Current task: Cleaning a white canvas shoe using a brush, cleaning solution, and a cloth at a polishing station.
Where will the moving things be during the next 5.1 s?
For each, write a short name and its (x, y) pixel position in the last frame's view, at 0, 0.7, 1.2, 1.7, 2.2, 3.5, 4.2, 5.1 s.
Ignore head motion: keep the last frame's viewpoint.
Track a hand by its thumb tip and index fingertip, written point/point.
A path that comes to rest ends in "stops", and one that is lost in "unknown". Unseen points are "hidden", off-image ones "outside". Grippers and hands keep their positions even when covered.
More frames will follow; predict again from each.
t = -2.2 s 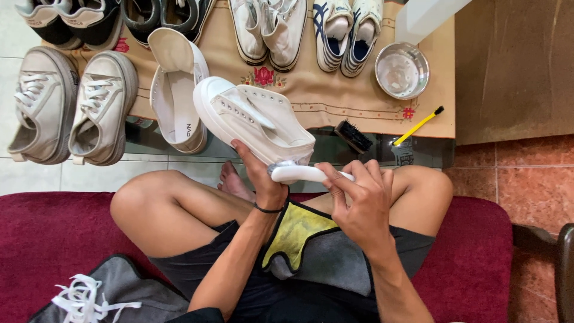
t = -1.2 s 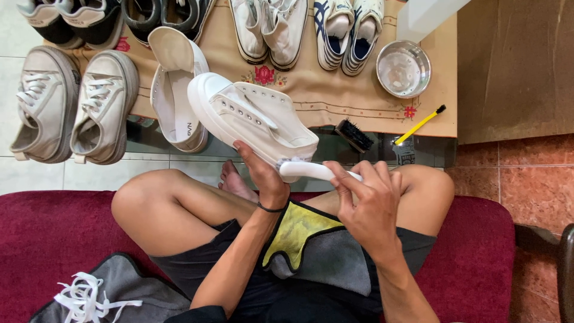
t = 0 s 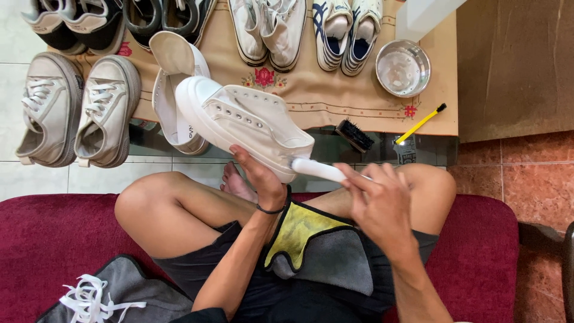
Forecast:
white laceless canvas shoe: (246, 126) (254, 127) (253, 128) (254, 127) (275, 132) (291, 134) (281, 136) (274, 127)
white-handled scrub brush: (333, 173) (325, 169) (329, 173) (343, 167) (354, 167) (351, 163) (328, 181) (349, 161)
left hand: (238, 141)/(230, 135) (241, 137)/(232, 130) (241, 135)/(236, 128) (238, 136)/(240, 124) (247, 130)/(269, 114) (269, 131)/(312, 136) (254, 129)/(294, 121) (245, 129)/(271, 111)
right hand: (344, 182)/(335, 170) (336, 177)/(329, 165) (338, 182)/(332, 167) (353, 176)/(345, 162) (363, 171)/(354, 160) (363, 166)/(352, 156) (340, 181)/(328, 172) (360, 165)/(352, 153)

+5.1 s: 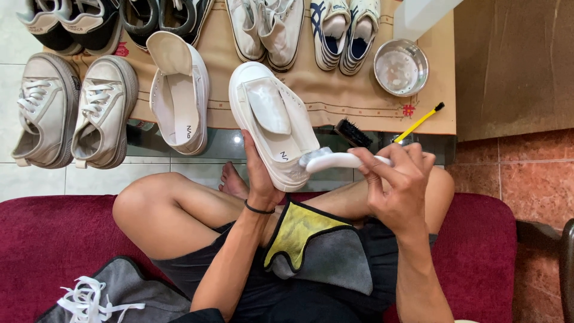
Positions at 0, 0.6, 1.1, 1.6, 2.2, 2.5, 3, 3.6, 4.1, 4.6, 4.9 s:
white laceless canvas shoe: (273, 127) (272, 126) (281, 129) (283, 133) (284, 133) (283, 133) (283, 131) (283, 131) (284, 131) (289, 134) (289, 136)
white-handled scrub brush: (347, 160) (347, 160) (323, 185) (351, 166) (339, 174) (340, 169) (333, 180) (337, 175) (335, 178) (347, 177) (351, 165)
left hand: (243, 129)/(269, 110) (243, 128)/(268, 111) (253, 128)/(279, 115) (255, 127)/(289, 116) (257, 126)/(289, 116) (256, 127)/(291, 119) (252, 126)/(285, 116) (252, 126)/(284, 115) (255, 128)/(288, 118) (262, 127)/(300, 122) (269, 131)/(305, 130)
right hand: (359, 164)/(350, 152) (359, 165)/(349, 154) (334, 188)/(324, 179) (364, 173)/(353, 161) (362, 183)/(348, 183) (365, 184)/(345, 176) (347, 183)/(336, 173) (356, 182)/(341, 173) (348, 181)/(336, 170) (362, 179)/(349, 170) (365, 171)/(354, 161)

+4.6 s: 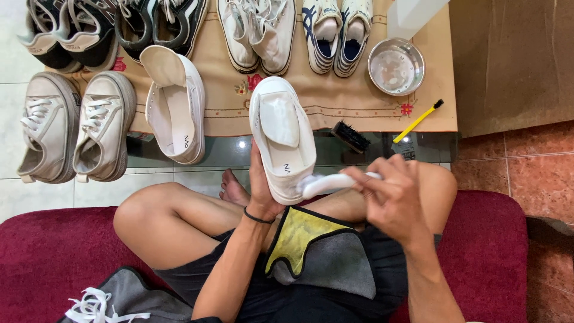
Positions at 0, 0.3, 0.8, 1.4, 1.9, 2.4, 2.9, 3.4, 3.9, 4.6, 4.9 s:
white laceless canvas shoe: (283, 140) (283, 142) (288, 145) (261, 134) (255, 134) stops
white-handled scrub brush: (341, 181) (344, 169) (331, 182) (336, 171) (340, 172) (330, 176) (323, 173) (322, 175) (325, 173) (343, 167) (335, 167)
left hand: (254, 134)/(293, 128) (262, 138)/(299, 136) (270, 139)/(301, 134) (242, 139)/(249, 126) (239, 150)/(233, 144) (241, 150)/(231, 148) (244, 153)/(231, 150) (240, 155)/(229, 149) (235, 142)/(224, 131) (230, 143)/(224, 136) (231, 139)/(228, 133)
right hand: (356, 183)/(342, 174) (359, 174)/(347, 165) (343, 184)/(332, 172) (349, 177)/(341, 165) (353, 178)/(347, 171) (344, 184)/(336, 175) (335, 182)/(328, 173) (336, 184)/(327, 171) (338, 184)/(335, 179) (358, 176)/(355, 172) (350, 178)/(348, 180)

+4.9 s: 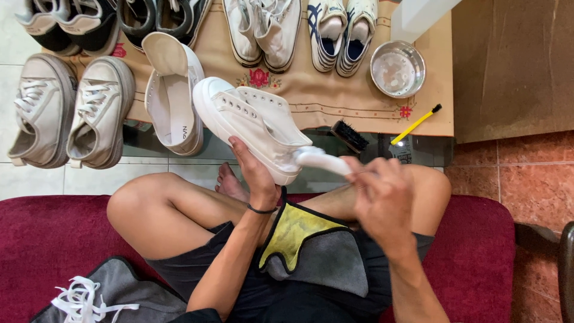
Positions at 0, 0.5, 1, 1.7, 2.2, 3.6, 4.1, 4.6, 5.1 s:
white laceless canvas shoe: (252, 128) (258, 132) (271, 137) (290, 143) (296, 148) (236, 122) (242, 123) (243, 124) (256, 134)
white-handled scrub brush: (335, 164) (332, 168) (328, 176) (331, 177) (339, 171) (307, 126) (307, 130) (311, 137) (311, 137)
gray and yellow microfiber cloth: (313, 249) (313, 249) (313, 249) (313, 249) (313, 249) (313, 249) (313, 249) (310, 249) (336, 204)
left hand: (232, 131)/(228, 126) (233, 131)/(247, 120) (241, 129)/(268, 120) (263, 128)/(296, 126) (273, 136)/(302, 137) (215, 124)/(246, 116) (220, 121)/(251, 113) (222, 122)/(252, 114) (236, 147)/(281, 133)
right hand: (349, 176)/(347, 178) (349, 179)/(341, 174) (340, 183)/(330, 173) (344, 177)/(333, 168) (349, 173)/(338, 163) (309, 139)/(311, 132) (310, 144)/(311, 140) (319, 266)/(317, 235) (379, 224)/(363, 202)

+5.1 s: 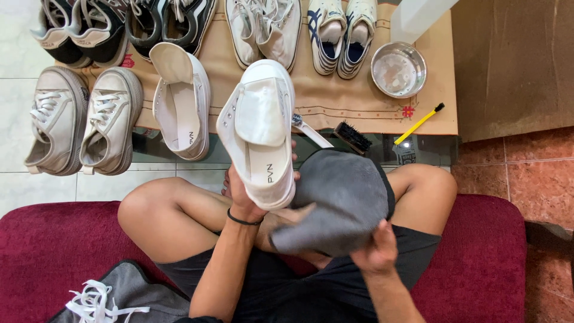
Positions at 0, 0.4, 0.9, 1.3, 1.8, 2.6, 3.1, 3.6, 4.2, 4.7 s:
white laceless canvas shoe: (259, 135) (260, 135) (234, 133) (232, 145) (266, 158) (267, 144) (272, 148) (273, 153) (289, 162) (290, 161)
gray and yellow microfiber cloth: (339, 202) (310, 181) (303, 190) (305, 189) (315, 195) (393, 200) (318, 219) (345, 212) (361, 169) (370, 176)
left hand: (240, 148)/(283, 133) (234, 150)/(255, 123) (223, 162)/(223, 144) (263, 180)/(239, 173) (283, 181)/(283, 180) (235, 144)/(264, 125) (242, 139)/(268, 127) (245, 151)/(267, 134) (261, 143)/(287, 147) (262, 152)/(289, 142)
right hand: (382, 222)/(366, 201) (311, 196)/(303, 179) (319, 195)/(313, 178) (312, 191)/(307, 178) (327, 181)/(321, 175) (462, 203)/(444, 163) (371, 225)/(326, 189) (334, 231)/(346, 220) (379, 182)/(385, 158) (357, 228)/(372, 213)

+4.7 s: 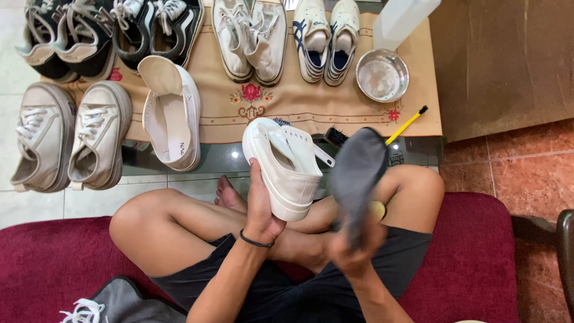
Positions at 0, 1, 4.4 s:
white laceless canvas shoe: (282, 168) (282, 166) (293, 140)
gray and yellow microfiber cloth: (359, 179) (347, 216) (278, 273)
left hand: (253, 160)/(280, 150) (253, 166)/(278, 152) (257, 150)/(282, 134)
right hand: (350, 231)/(364, 215) (338, 225)/(343, 210) (525, 266)/(498, 277)

